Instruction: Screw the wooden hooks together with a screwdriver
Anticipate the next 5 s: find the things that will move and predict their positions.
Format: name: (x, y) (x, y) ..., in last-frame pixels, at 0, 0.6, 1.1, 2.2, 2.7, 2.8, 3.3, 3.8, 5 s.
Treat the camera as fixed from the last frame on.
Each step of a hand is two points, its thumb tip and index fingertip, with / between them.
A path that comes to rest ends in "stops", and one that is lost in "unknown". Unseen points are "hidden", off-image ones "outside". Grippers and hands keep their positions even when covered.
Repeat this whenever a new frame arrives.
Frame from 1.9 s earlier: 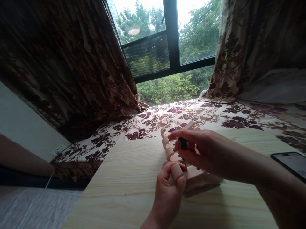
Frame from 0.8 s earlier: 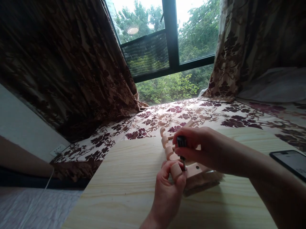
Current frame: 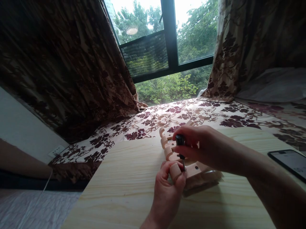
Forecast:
right hand: (178, 150)/(175, 147) (177, 146)/(169, 140) (177, 151)/(166, 144) (177, 150)/(180, 151) (177, 149)/(175, 146) (179, 152)/(171, 147) (177, 149)/(178, 148) (178, 149)/(175, 148) (178, 145)/(172, 143)

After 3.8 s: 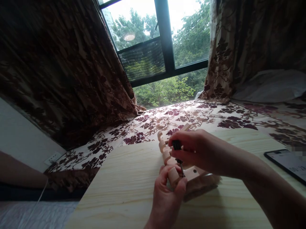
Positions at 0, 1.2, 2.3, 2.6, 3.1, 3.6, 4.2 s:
left hand: (184, 178)/(181, 174) (183, 176)/(181, 174) (183, 173)/(181, 171) (182, 174)/(179, 168) (181, 173)/(176, 168) (182, 173)/(179, 169) (183, 174)/(179, 169)
right hand: (175, 153)/(173, 153) (176, 149)/(170, 147) (171, 151)/(183, 152) (172, 152)/(179, 152) (171, 151)/(182, 152) (174, 154)/(179, 153) (172, 156)/(183, 157)

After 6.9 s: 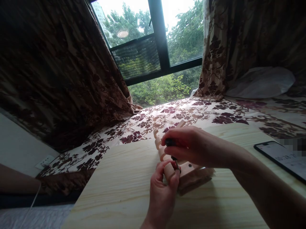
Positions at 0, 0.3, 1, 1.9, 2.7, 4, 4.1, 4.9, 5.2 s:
right hand: (168, 150)/(169, 151) (168, 149)/(172, 148) (165, 151)/(170, 153) (165, 151)/(178, 151) (169, 150)/(171, 151) (173, 154)/(174, 155) (174, 155)/(178, 156) (169, 148)/(174, 151) (162, 151)/(169, 153)

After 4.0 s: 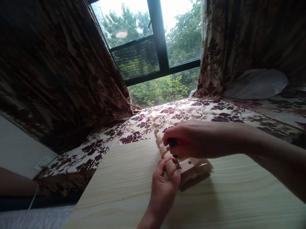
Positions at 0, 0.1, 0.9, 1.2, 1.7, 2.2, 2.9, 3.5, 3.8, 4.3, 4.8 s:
right hand: (175, 151)/(175, 152) (175, 152)/(179, 153) (171, 146)/(175, 148) (164, 148)/(170, 151) (170, 144)/(183, 146) (168, 146)/(179, 148) (168, 145)/(176, 145) (168, 145)/(181, 146) (167, 147)/(172, 150) (167, 147)/(179, 149) (169, 144)/(181, 146)

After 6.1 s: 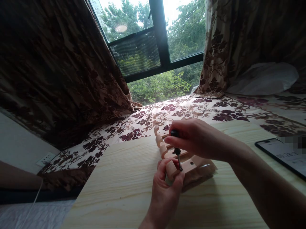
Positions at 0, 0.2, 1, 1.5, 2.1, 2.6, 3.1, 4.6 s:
black-handled screwdriver: (176, 146) (172, 150) (172, 151) (171, 151) (175, 151) (175, 151) (176, 152) (174, 149)
right hand: (167, 140)/(178, 142) (165, 144)/(169, 147) (165, 147)/(169, 147) (165, 147)/(173, 149) (167, 143)/(176, 148) (169, 148)/(171, 150) (171, 148)/(175, 152) (166, 147)/(177, 148)

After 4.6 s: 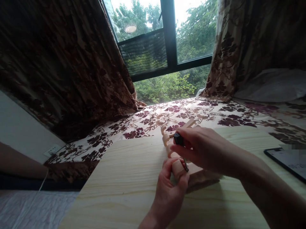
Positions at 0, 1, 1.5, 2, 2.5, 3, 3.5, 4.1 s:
right hand: (174, 147)/(184, 148) (177, 144)/(183, 146) (178, 141)/(186, 146) (178, 148)/(184, 152) (177, 144)/(185, 150) (180, 143)/(189, 149) (175, 147)/(184, 149) (173, 146)/(185, 149)

